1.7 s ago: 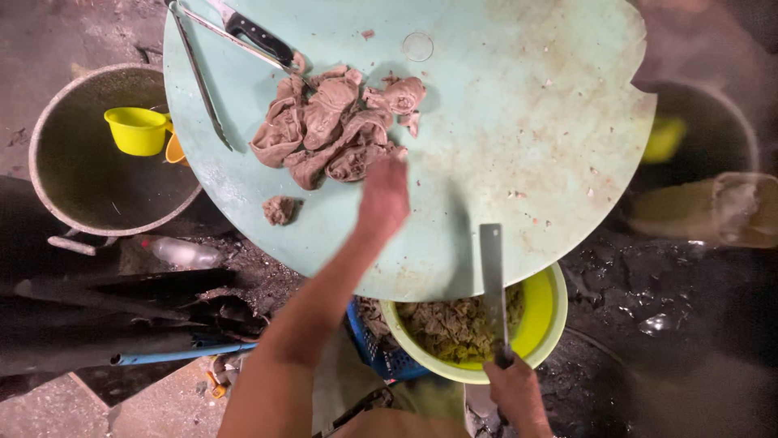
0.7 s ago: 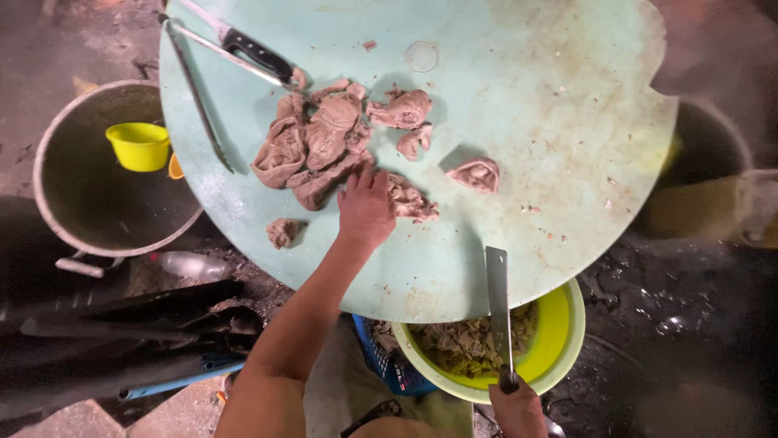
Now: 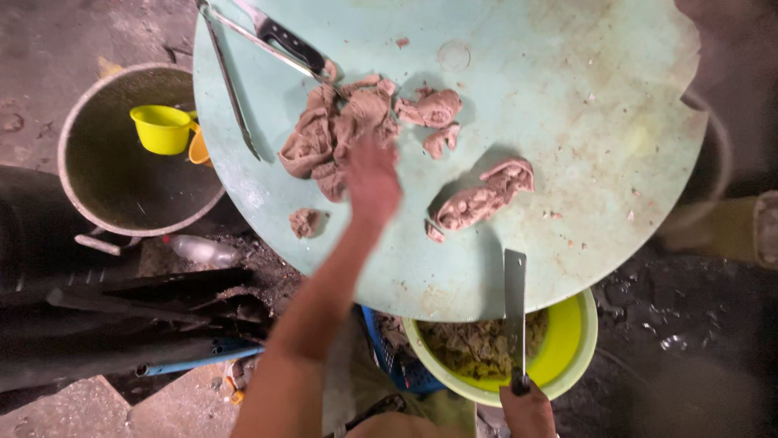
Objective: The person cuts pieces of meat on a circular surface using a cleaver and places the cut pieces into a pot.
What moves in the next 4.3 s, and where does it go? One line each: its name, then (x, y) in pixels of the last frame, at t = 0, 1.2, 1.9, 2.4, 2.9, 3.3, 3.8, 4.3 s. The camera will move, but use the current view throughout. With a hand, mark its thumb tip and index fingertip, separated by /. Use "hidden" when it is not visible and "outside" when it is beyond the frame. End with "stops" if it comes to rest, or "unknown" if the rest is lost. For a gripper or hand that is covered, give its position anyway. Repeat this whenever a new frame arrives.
cleaver: (515, 314) (552, 241) (534, 227) stops
small round lump of meat: (306, 223) (303, 223) (355, 205) stops
large folded flap of meat: (306, 140) (306, 140) (313, 131) (378, 140) (376, 147) stops
thick rolled piece of meat: (363, 116) (412, 131) stops
long narrow strip of meat: (333, 179) (333, 179) (333, 179) (403, 203) stops
left hand: (391, 153)/(383, 139) (330, 256)/(319, 230) (315, 168)/(293, 144) (385, 184)/(386, 156) (393, 275)/(376, 243) (393, 285)/(378, 245) (387, 289)/(381, 242) (385, 284)/(378, 239)
right hand: (503, 380)/(516, 377) (527, 311)/(540, 306) (503, 293)/(516, 281) (506, 292)/(520, 280) (501, 290)/(521, 278) (501, 289)/(522, 273) (503, 290)/(523, 274) (500, 285)/(517, 271)

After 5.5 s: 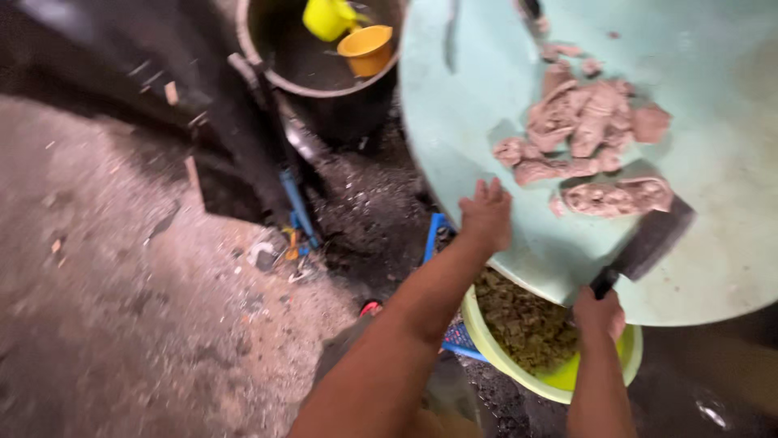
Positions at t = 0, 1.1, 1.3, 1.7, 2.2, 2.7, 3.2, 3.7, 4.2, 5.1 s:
cleaver: (644, 247) (625, 236) (626, 241) (629, 236) (626, 243) (627, 249) (626, 245) (638, 227) (673, 233) (673, 233)
left hand: (501, 222)/(504, 192) (491, 264)/(492, 231) (487, 267)/(491, 233) (475, 272)/(493, 236) (476, 274)/(495, 242) (484, 277)/(500, 244) (486, 270)/(499, 238) (486, 273)/(505, 242) (590, 96)/(602, 50) outside
right hand: (586, 286)/(606, 290) (571, 276)/(588, 278) (568, 281)/(589, 281) (566, 283)/(588, 284) (569, 285)/(592, 285) (571, 287)/(591, 287) (572, 283)/(593, 280) (578, 279)/(593, 280) (592, 273)/(638, 269) unknown

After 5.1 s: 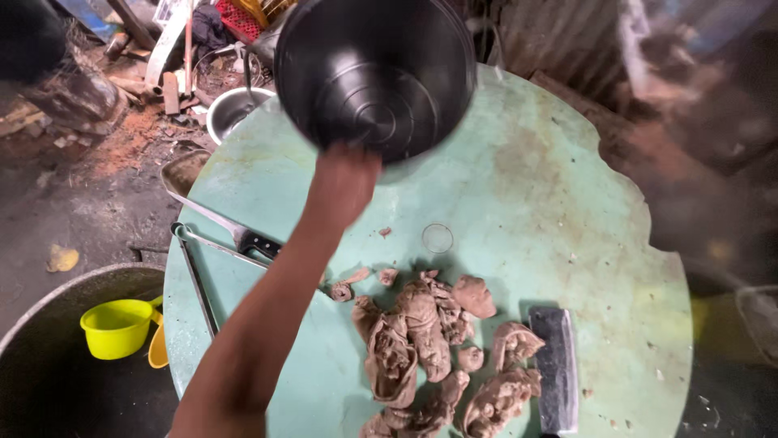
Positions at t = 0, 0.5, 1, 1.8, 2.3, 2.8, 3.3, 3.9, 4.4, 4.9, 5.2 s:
cleaver: (554, 377) (554, 377) (554, 377) outside outside outside outside outside outside outside outside
steel stockpot: (374, 79) (620, 210) (730, 318) outside stops
ragged oblong piece of meat: (496, 402) (496, 402) (486, 418) outside outside outside outside outside outside outside outside
left hand: (372, 172)/(370, 170) (525, 280)/(526, 283) (623, 321)/(641, 314) outside outside outside outside outside outside outside outside

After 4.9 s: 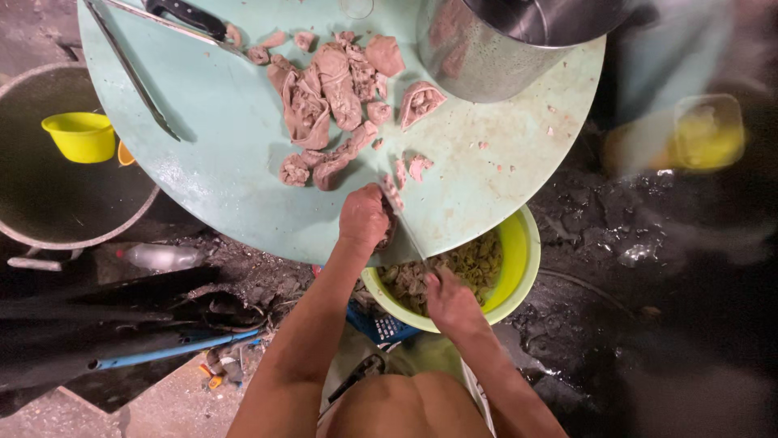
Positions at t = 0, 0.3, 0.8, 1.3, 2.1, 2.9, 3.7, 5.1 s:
cleaver: (408, 234) (400, 202) (405, 237) (407, 205) (383, 207) (398, 244) (388, 220) (383, 235)
ragged oblong piece of meat: (385, 213) (380, 214) (381, 220) (379, 217) (376, 220) (375, 229) (367, 225) (356, 228)
left hand: (378, 204)/(380, 197) (375, 207)/(379, 197) (374, 211)/(378, 198) (372, 210)/(372, 197) (370, 211)/(372, 204) (366, 236)/(373, 218) (362, 229)/(352, 218) (356, 238)/(354, 219)
right hand: (429, 274)/(436, 275) (423, 247)/(424, 250) (438, 286)/(438, 288) (432, 259)/(428, 262) (414, 251)/(416, 250) (432, 298)/(431, 300) (423, 274)/(421, 276) (405, 264)/(410, 264)

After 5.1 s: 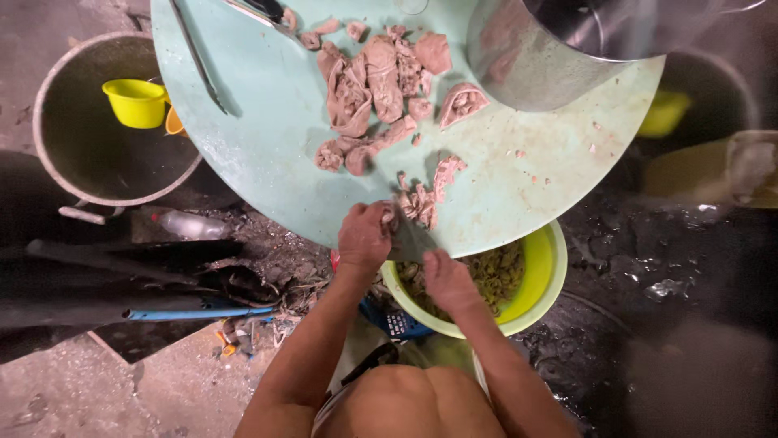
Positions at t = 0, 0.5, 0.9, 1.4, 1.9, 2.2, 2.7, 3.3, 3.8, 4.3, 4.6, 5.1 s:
cleaver: (411, 229) (418, 239) (403, 211) (405, 231) (395, 233) (392, 226) (389, 222) (378, 228) (362, 219) (370, 233) (369, 238) (405, 238)
ragged oblong piece of meat: (387, 219) (389, 222) (382, 216) (376, 213) (376, 217) (376, 215) (368, 219) (352, 218) (354, 224) (344, 225) (345, 226) hidden
left hand: (385, 228)/(385, 209) (375, 224)/(384, 212) (377, 222)/(374, 216) (373, 221)/(376, 210) (372, 224)/(380, 216) (370, 225)/(378, 213) (366, 223)/(366, 220) (354, 220)/(354, 218) (357, 225)/(357, 221) (342, 226)/(343, 220) (344, 224)/(342, 221) (350, 209)/(345, 206)
right hand: (431, 260)/(434, 261) (440, 270)/(445, 276) (434, 265)/(431, 266) (434, 280)/(431, 281) (429, 283)/(430, 284) (426, 276)/(428, 278) (424, 273)/(423, 279) (418, 286)/(418, 289) (395, 266)/(401, 268) (414, 286)/(416, 292) (407, 282)/(408, 284) (430, 292)/(433, 287)

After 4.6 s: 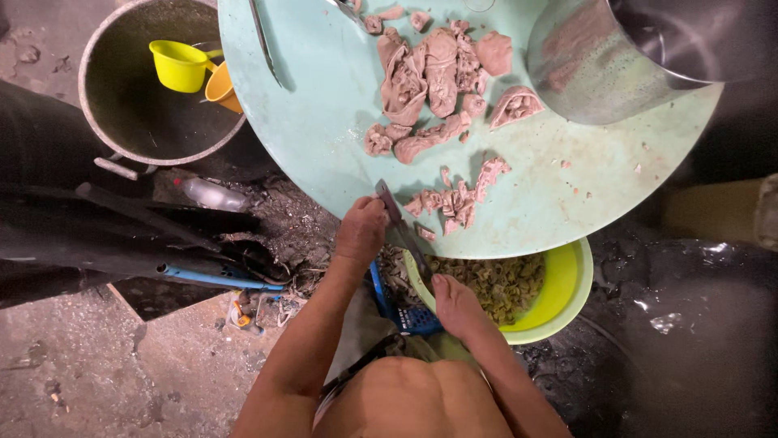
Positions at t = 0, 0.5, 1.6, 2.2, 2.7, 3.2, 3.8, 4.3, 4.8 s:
cleaver: (402, 229) (436, 234) (496, 230) (536, 230) (536, 234) (523, 241) (539, 234) stops
handful of chopped meat: (457, 200) (457, 200) (461, 199) (464, 180) (628, 19) (668, 37) stops
left hand: (382, 212)/(381, 209) (388, 198)/(383, 194) (453, 231)/(442, 181) (465, 176)/(469, 173) (623, 25)/outside unknown
right hand: (436, 277)/(435, 280) (455, 290)/(457, 286) (494, 287)/(491, 298) (537, 283)/(514, 313) (531, 290)/(517, 299) (507, 314)/(518, 300) (539, 290)/(517, 310) stops

